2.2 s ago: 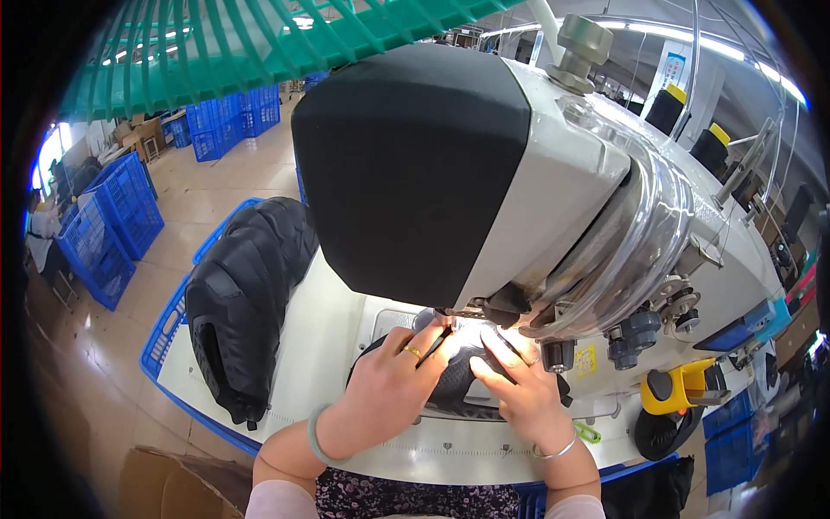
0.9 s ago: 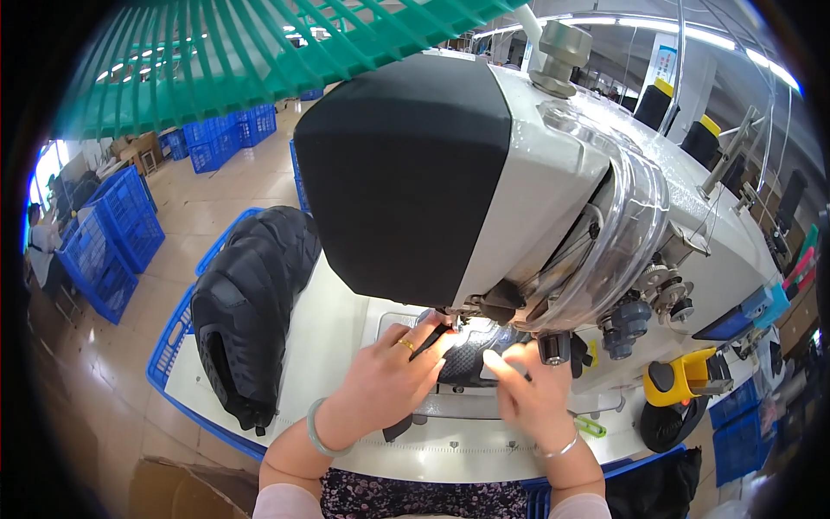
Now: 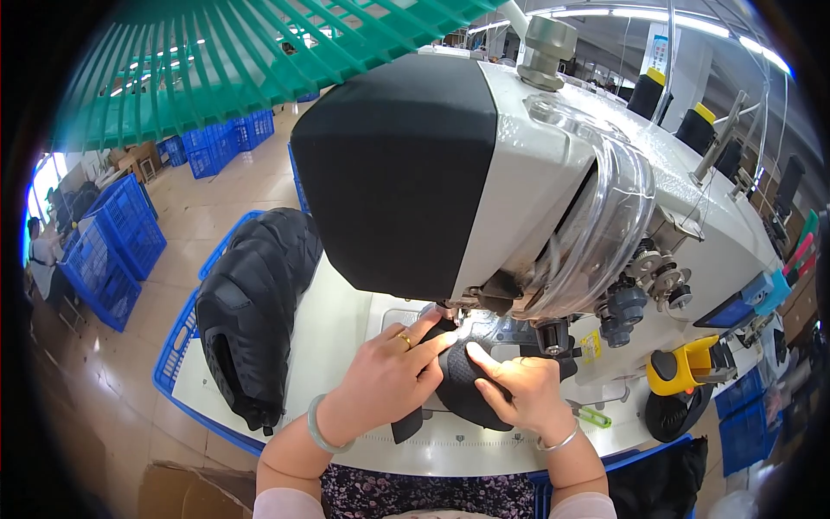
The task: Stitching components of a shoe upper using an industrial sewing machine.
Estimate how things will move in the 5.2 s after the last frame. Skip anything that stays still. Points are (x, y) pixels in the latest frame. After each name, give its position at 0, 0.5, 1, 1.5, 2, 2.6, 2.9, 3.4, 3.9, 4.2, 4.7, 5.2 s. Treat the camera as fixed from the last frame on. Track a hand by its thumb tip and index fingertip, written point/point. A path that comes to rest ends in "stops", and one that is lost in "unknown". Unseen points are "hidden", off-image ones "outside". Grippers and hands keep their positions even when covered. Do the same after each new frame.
black shoe upper: (469, 379) (474, 381) (487, 374) (489, 362) (483, 350) (484, 332) (484, 333) (481, 326) stops
curved black toe strip: (418, 379) (423, 372) (437, 377) (434, 378) (454, 378) (467, 359) (463, 374) (470, 368) (468, 356) stops
left hand: (431, 361)/(441, 345) (429, 354)/(446, 333) (444, 364)/(448, 334) (401, 370)/(444, 343) (417, 371)/(448, 342) (430, 358)/(451, 336) (428, 365)/(453, 345) (436, 365)/(453, 342) (436, 352)/(451, 337) (431, 362)/(455, 342) stops
right hand: (480, 381)/(470, 349) (477, 379)/(467, 347) (490, 369)/(478, 344) (503, 361)/(493, 335) (489, 378)/(473, 344) (482, 389)/(468, 366) (479, 388)/(472, 365) (479, 372)/(478, 354) (488, 372)/(476, 355) (480, 369)/(470, 354) (489, 365)/(474, 350) (481, 372)/(469, 348)

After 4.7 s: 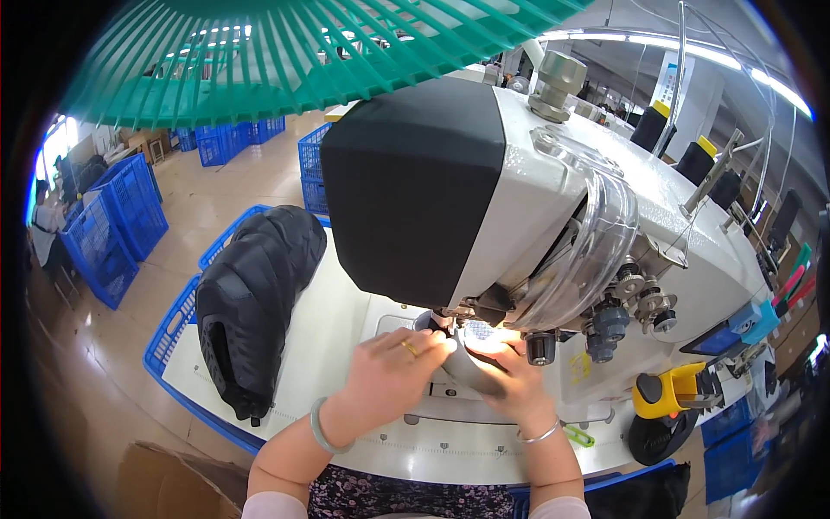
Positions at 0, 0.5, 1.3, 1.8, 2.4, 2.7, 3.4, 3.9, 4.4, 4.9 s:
curved black toe strip: (462, 363) (461, 369) (448, 352) (457, 364) (454, 358) (450, 361) (457, 365) (458, 364) (451, 353) (458, 362)
left hand: (429, 364)/(445, 345) (426, 367)/(447, 349) (426, 359)/(440, 337) (426, 366)/(445, 349) (428, 361)/(441, 343) (442, 347)/(443, 338) (429, 372)/(442, 353) (428, 366)/(439, 349) (425, 354)/(438, 340) (427, 363)/(440, 347)
right hand: (479, 376)/(466, 359) (471, 381)/(461, 357) (471, 383)/(457, 358) (472, 390)/(457, 365) (461, 385)/(455, 360) (448, 382)/(446, 361) (466, 389)/(458, 380) (462, 388)/(452, 377) (452, 379)/(451, 360) (454, 387)/(451, 374)

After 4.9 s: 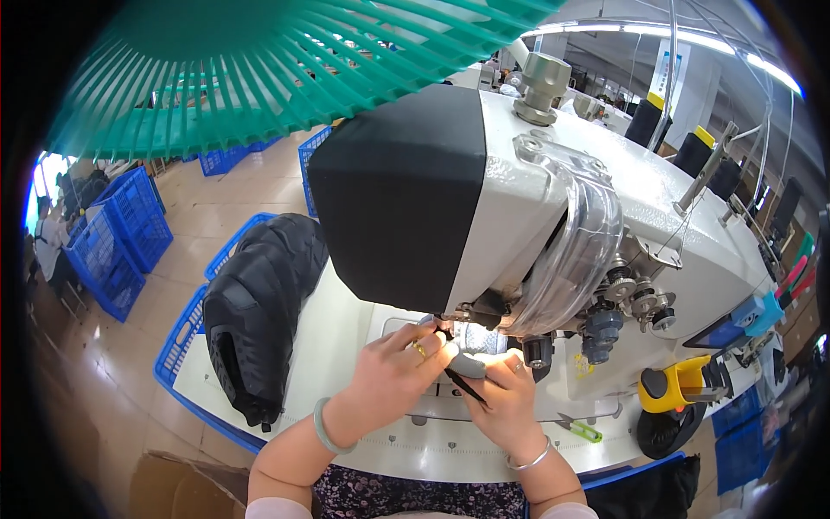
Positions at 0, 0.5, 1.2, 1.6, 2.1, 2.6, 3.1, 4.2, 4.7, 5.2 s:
black shoe upper: (481, 339) (485, 339) (482, 342) (481, 342) (486, 339) (489, 341) (479, 358) (479, 375) (476, 378) (477, 370)
curved black toe strip: (463, 363) (464, 363) (459, 364) (459, 362) (455, 350) (457, 356) (447, 348) (442, 335) stops
left hand: (431, 365)/(444, 349) (436, 369)/(446, 352) (428, 371)/(441, 354) (431, 369)/(443, 351) (430, 363)/(442, 343) (432, 367)/(449, 348) (428, 365)/(444, 346) (435, 350)/(442, 337) (427, 351)/(444, 344) (431, 346)/(443, 336)
right hand: (460, 388)/(456, 375) (470, 389)/(460, 372) (468, 385)/(458, 382) (469, 382)/(463, 381) (467, 385)/(459, 380) (461, 388)/(458, 382) (484, 378)/(486, 351) (472, 376)/(476, 341) (463, 378)/(466, 341) (469, 369)/(476, 340)

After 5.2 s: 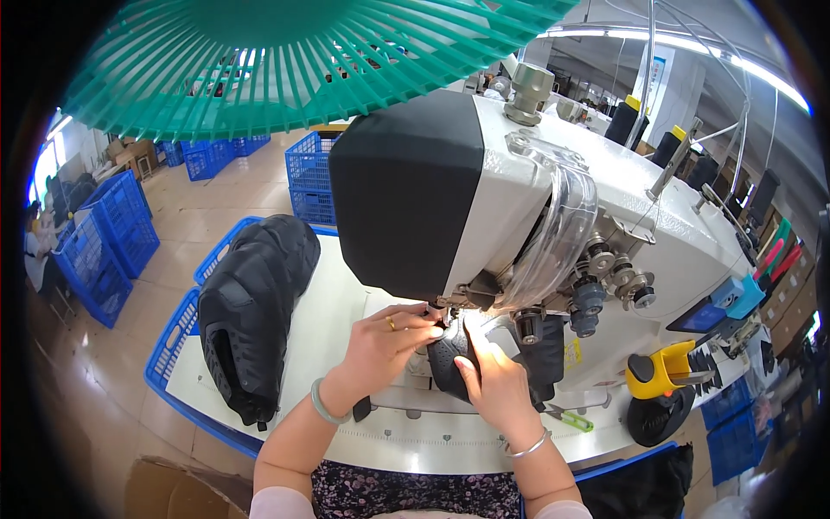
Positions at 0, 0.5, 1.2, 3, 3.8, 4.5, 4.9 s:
black shoe upper: (469, 361) (466, 358) (475, 354) (397, 287) (408, 423) (420, 439) (417, 442)
left hand: (424, 338)/(436, 328) (425, 335)/(437, 327) (429, 337)/(440, 332) (411, 296)/(414, 274) (402, 374)/(382, 378) (427, 383)/(429, 398) (417, 378)/(432, 389)
right hand: (461, 361)/(467, 333) (453, 361)/(464, 347) (475, 340)/(480, 334) (480, 348)/(468, 317) (419, 379)/(404, 366) (445, 370)/(438, 398) (445, 366)/(437, 396)

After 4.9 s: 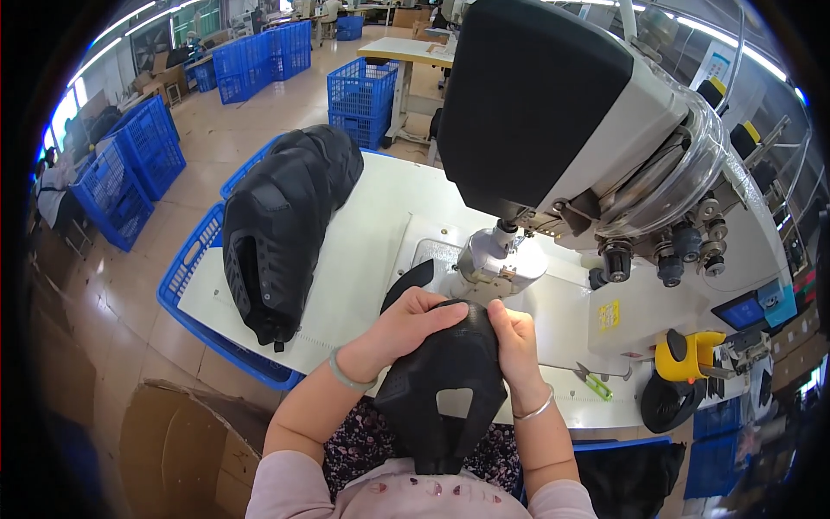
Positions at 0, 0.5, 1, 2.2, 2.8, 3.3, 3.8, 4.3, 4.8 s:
black shoe upper: (445, 380) (454, 370) (451, 371) (438, 367) (338, 335) (259, 266) (272, 251) stops
left hand: (463, 309)/(475, 324) (443, 363)/(465, 319) (441, 382)/(456, 321) (430, 384)/(416, 331) (316, 312)/(301, 284) (231, 210)/(217, 204) (295, 346)/(254, 284) (293, 332)/(240, 271) (335, 332)/(323, 280)
right hand: (492, 301)/(476, 333) (508, 306)/(500, 337) (506, 314)/(496, 332) (497, 331)/(489, 304) (474, 359)/(458, 323) (467, 362)/(455, 349) (496, 372)/(486, 363) (620, 402)/(622, 399) (670, 420)/(681, 414)

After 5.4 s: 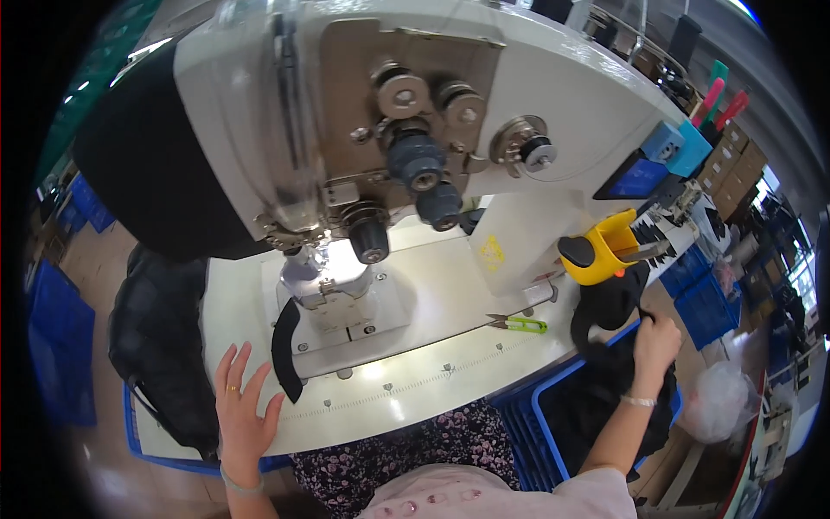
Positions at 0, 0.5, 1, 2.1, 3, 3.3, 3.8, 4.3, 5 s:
curved black toe strip: (283, 349) (292, 343) (255, 352) (302, 344) (304, 337) (306, 338) (304, 287) (305, 333) (308, 329)
black shoe upper: (607, 318) (406, 374) (355, 320) (342, 307) (339, 310) (337, 309) (335, 307) (329, 303) (333, 291)
left hand: (277, 395)/(268, 365) (299, 332)/(292, 304) (278, 329)/(269, 289) (336, 326)/(332, 298) (337, 317)/(335, 298) (337, 316)/(336, 296) (330, 319)/(330, 297) (325, 320)/(331, 296) (325, 313)/(332, 283)
right hand: (646, 318)/(646, 312) (466, 357)/(434, 345) (413, 326)/(378, 313) (414, 313)/(368, 307) (418, 311)/(369, 301) (418, 311)/(367, 294) (424, 301)/(371, 297) (412, 303)/(363, 292) (416, 290)/(371, 280)

